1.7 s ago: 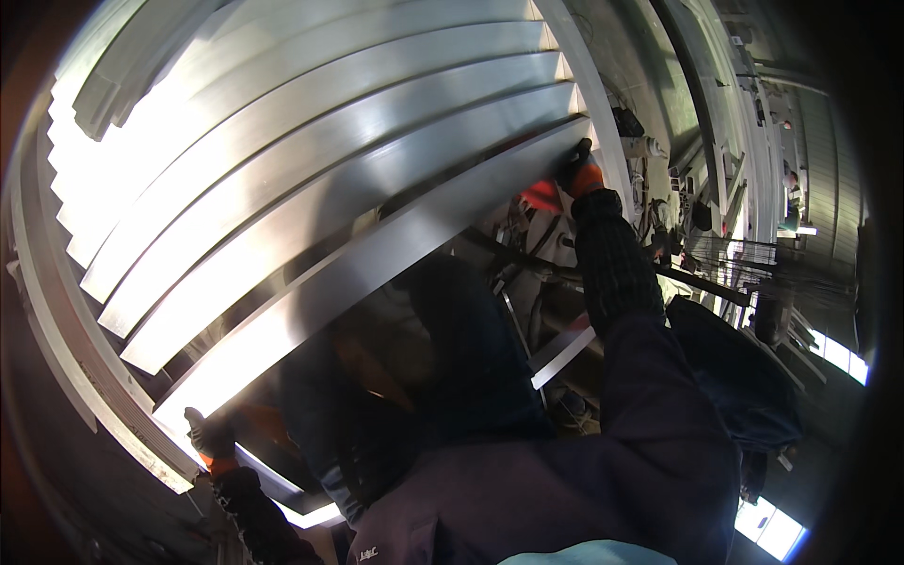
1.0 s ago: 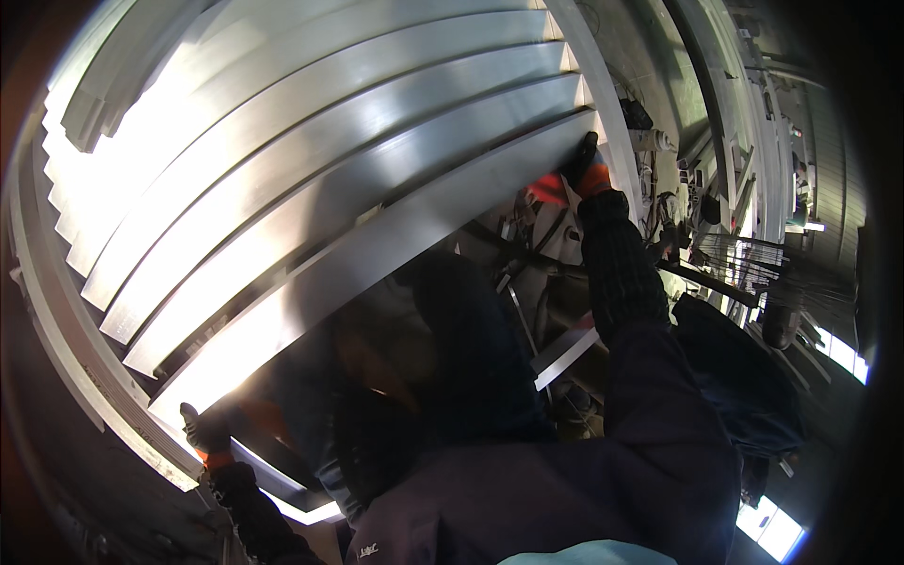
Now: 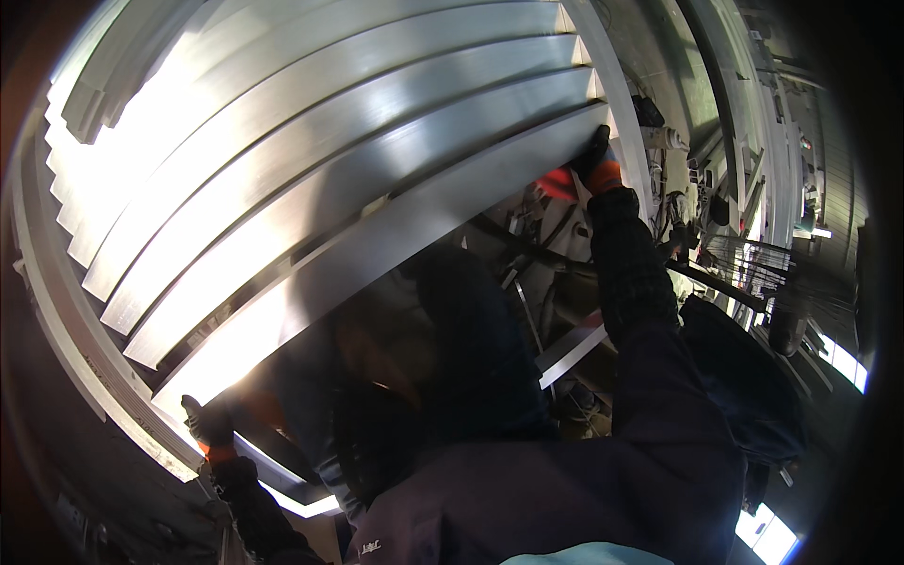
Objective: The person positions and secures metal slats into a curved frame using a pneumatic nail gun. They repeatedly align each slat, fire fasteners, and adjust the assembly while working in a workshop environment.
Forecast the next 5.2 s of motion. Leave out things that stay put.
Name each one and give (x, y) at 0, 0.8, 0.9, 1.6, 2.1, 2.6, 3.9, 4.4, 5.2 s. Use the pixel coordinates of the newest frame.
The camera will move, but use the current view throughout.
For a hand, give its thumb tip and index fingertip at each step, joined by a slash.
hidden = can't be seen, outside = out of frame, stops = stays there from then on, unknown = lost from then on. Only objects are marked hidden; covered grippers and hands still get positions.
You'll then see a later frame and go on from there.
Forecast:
long silver metal slat: (391, 232) (348, 234) (343, 228) (302, 267) (295, 275) (295, 277) (376, 228) stops
left hand: (213, 399)/(183, 396) (189, 365)/(203, 344) (187, 366)/(198, 345) (201, 347)/(205, 330) (189, 353)/(192, 329) (190, 346)/(191, 320) (187, 370)/(181, 366) (182, 366)/(174, 367) (189, 363)/(166, 378)
right hand: (582, 131)/(574, 130) (601, 117)/(600, 122) (596, 116)/(602, 112) (389, 243)/(344, 179) (390, 236)/(346, 190) (375, 247)/(334, 201) (559, 181)/(564, 153) (602, 149)/(612, 104) (604, 138)/(601, 94)

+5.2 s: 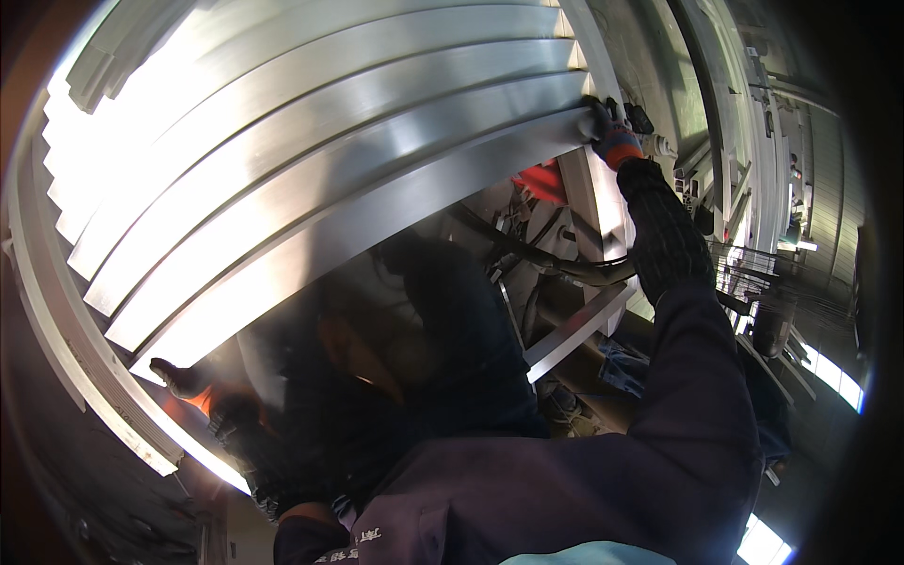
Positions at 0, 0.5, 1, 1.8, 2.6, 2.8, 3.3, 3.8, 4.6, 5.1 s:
long silver metal slat: (367, 219) (366, 210) (364, 214) (327, 226) (334, 202) (340, 201) (331, 203) (329, 203) (330, 206) (330, 199)
handheld welding gun with hose: hidden (658, 246) (658, 234) (552, 96) (139, 390) (151, 362) (167, 353) (165, 361) (170, 364) (172, 365)
left hand: (170, 351)/(146, 366) (179, 338)/(143, 355) (159, 356)/(149, 353) (167, 337)/(167, 314) (170, 326)/(172, 296) (172, 324)/(172, 299) (185, 320)/(184, 301) (187, 315)/(187, 301) (191, 312)/(192, 300) (190, 311)/(190, 290)
right hand: (594, 141)/(594, 99) (635, 239)/(662, 239) (636, 249)/(640, 247) (571, 188)/(561, 163) (177, 416)/(201, 423) (189, 390)/(212, 402) (212, 391)/(226, 396) (202, 393)/(212, 400) (211, 398)/(225, 399) (207, 396)/(215, 398)

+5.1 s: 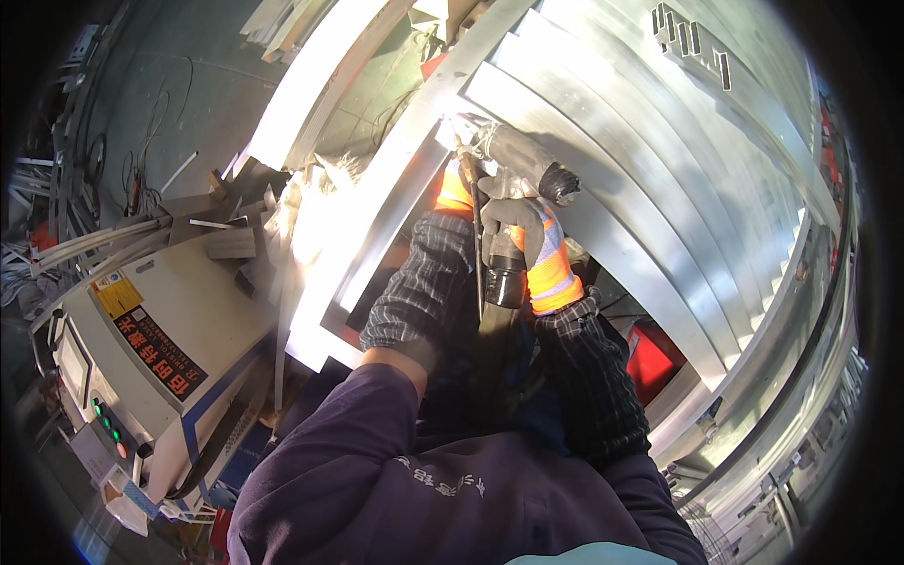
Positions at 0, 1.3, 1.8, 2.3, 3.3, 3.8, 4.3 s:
long silver metal slat: (599, 239) (592, 221) (603, 247) stops
long silver metal slat: (790, 147) (790, 147) (790, 147) (790, 147) (796, 166) (812, 244) (776, 355)
handheld welding gun with hose: (518, 162) (668, 205) (771, 470) (689, 468) (677, 438) (662, 454) (712, 438)
left hand: (458, 141)/(477, 136) (473, 131)/(497, 127) (455, 223)/(471, 209) (622, 166)/(627, 155) (729, 119)/(723, 97) (659, 246)/(641, 229) (409, 235)/(475, 181)
right hand: (499, 209)/(486, 215) (623, 255)/(619, 228) (757, 481)/(761, 465) (680, 472)/(681, 459) (666, 441)/(663, 434) (656, 432)/(660, 454) (763, 383)/(769, 337)

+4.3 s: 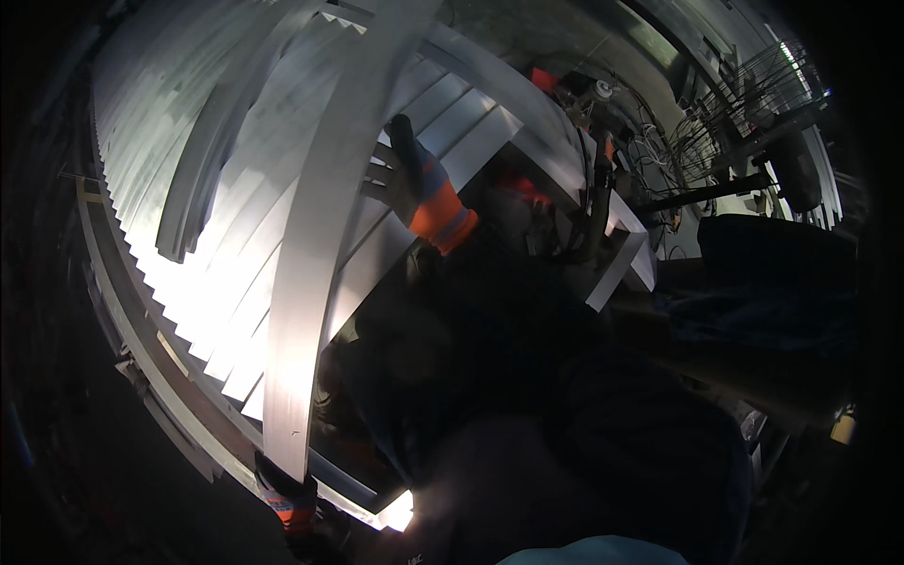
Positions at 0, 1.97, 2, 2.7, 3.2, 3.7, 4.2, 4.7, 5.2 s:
long silver metal slat: (335, 169) (383, 319) (381, 320) (379, 316) (383, 310) (388, 306) (406, 291) (410, 286) (393, 309)
left hand: (299, 473)/(258, 453) (302, 433)/(302, 427) (299, 428)/(300, 425) (302, 414)/(298, 398) (302, 401)/(300, 394) (304, 410)/(305, 411) (308, 424)/(297, 434) (292, 438)/(295, 441) (306, 422)/(297, 427)
right hand: (411, 131)/(369, 127) (480, 223)/(488, 220) (480, 223)/(487, 220) (474, 219)/(481, 216) (473, 218)/(481, 215) (505, 202)/(499, 192) (536, 190)/(531, 168) (538, 194)/(533, 173) (554, 192)/(543, 169)

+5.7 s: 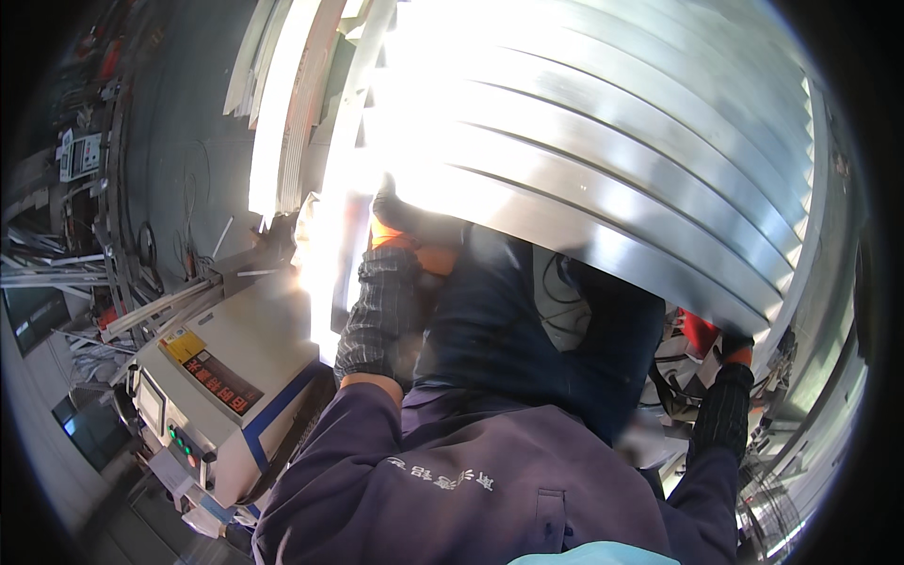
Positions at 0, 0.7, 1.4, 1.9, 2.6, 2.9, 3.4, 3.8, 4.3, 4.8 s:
long silver metal slat: (586, 239) (585, 241) (605, 250) (595, 247) (579, 238) (561, 231) (580, 268) (600, 265) (596, 266) (582, 262)
handheld welding gun with hose: hidden hidden (774, 398) (773, 401) hidden (600, 211) (406, 178) (395, 179) stops
left hand: (403, 176)/(406, 169) (405, 176)/(409, 168) (382, 180)/(371, 168) (356, 173)/(359, 171) (419, 179)/(414, 167) (418, 164)/(427, 149) (405, 164)/(421, 148) (418, 164)/(429, 154) stops
right hand: (715, 347)/(727, 324) (716, 342)/(729, 321) (749, 393)/(751, 401) (755, 395)/(750, 391) (791, 376)/(796, 360) (654, 270)/(644, 229) (443, 196)/(430, 188) (428, 204)/(420, 185) (436, 198)/(427, 192) (429, 201)/(428, 194)

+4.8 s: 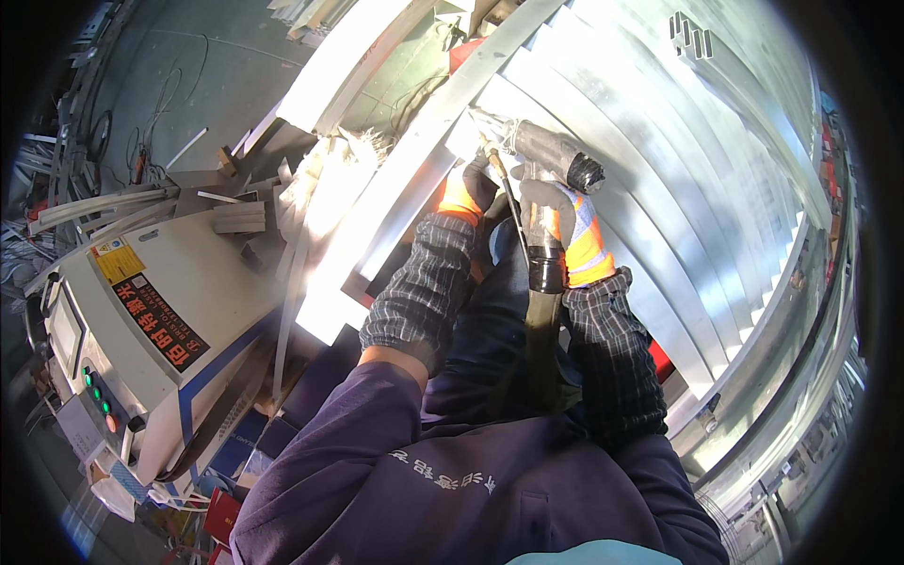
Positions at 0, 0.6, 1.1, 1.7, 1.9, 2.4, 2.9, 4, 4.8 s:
long silver metal slat: (637, 292) (623, 274) (616, 266) (612, 265) (610, 262) (626, 279) (595, 250) stops
handheld welding gun with hose: (548, 157) (543, 159) (539, 163) (532, 166) (529, 167) (557, 175) (715, 181) (713, 220) (711, 212)
left hand: (486, 147)/(495, 143) (494, 151)/(505, 146) (490, 155)/(498, 147) (473, 150)/(491, 149) (471, 149)/(491, 147) (487, 148)/(504, 145) (458, 288)/(457, 278) (407, 496)/(381, 502) (378, 483)/(343, 490)
right hand: (531, 191)/(524, 183) (525, 194)/(521, 170) (517, 201)/(516, 172) (517, 195)/(508, 184) (512, 200)/(506, 181) (543, 219)/(531, 209) (716, 213)/(693, 204) (709, 267)/(700, 252) (704, 240)/(697, 250)

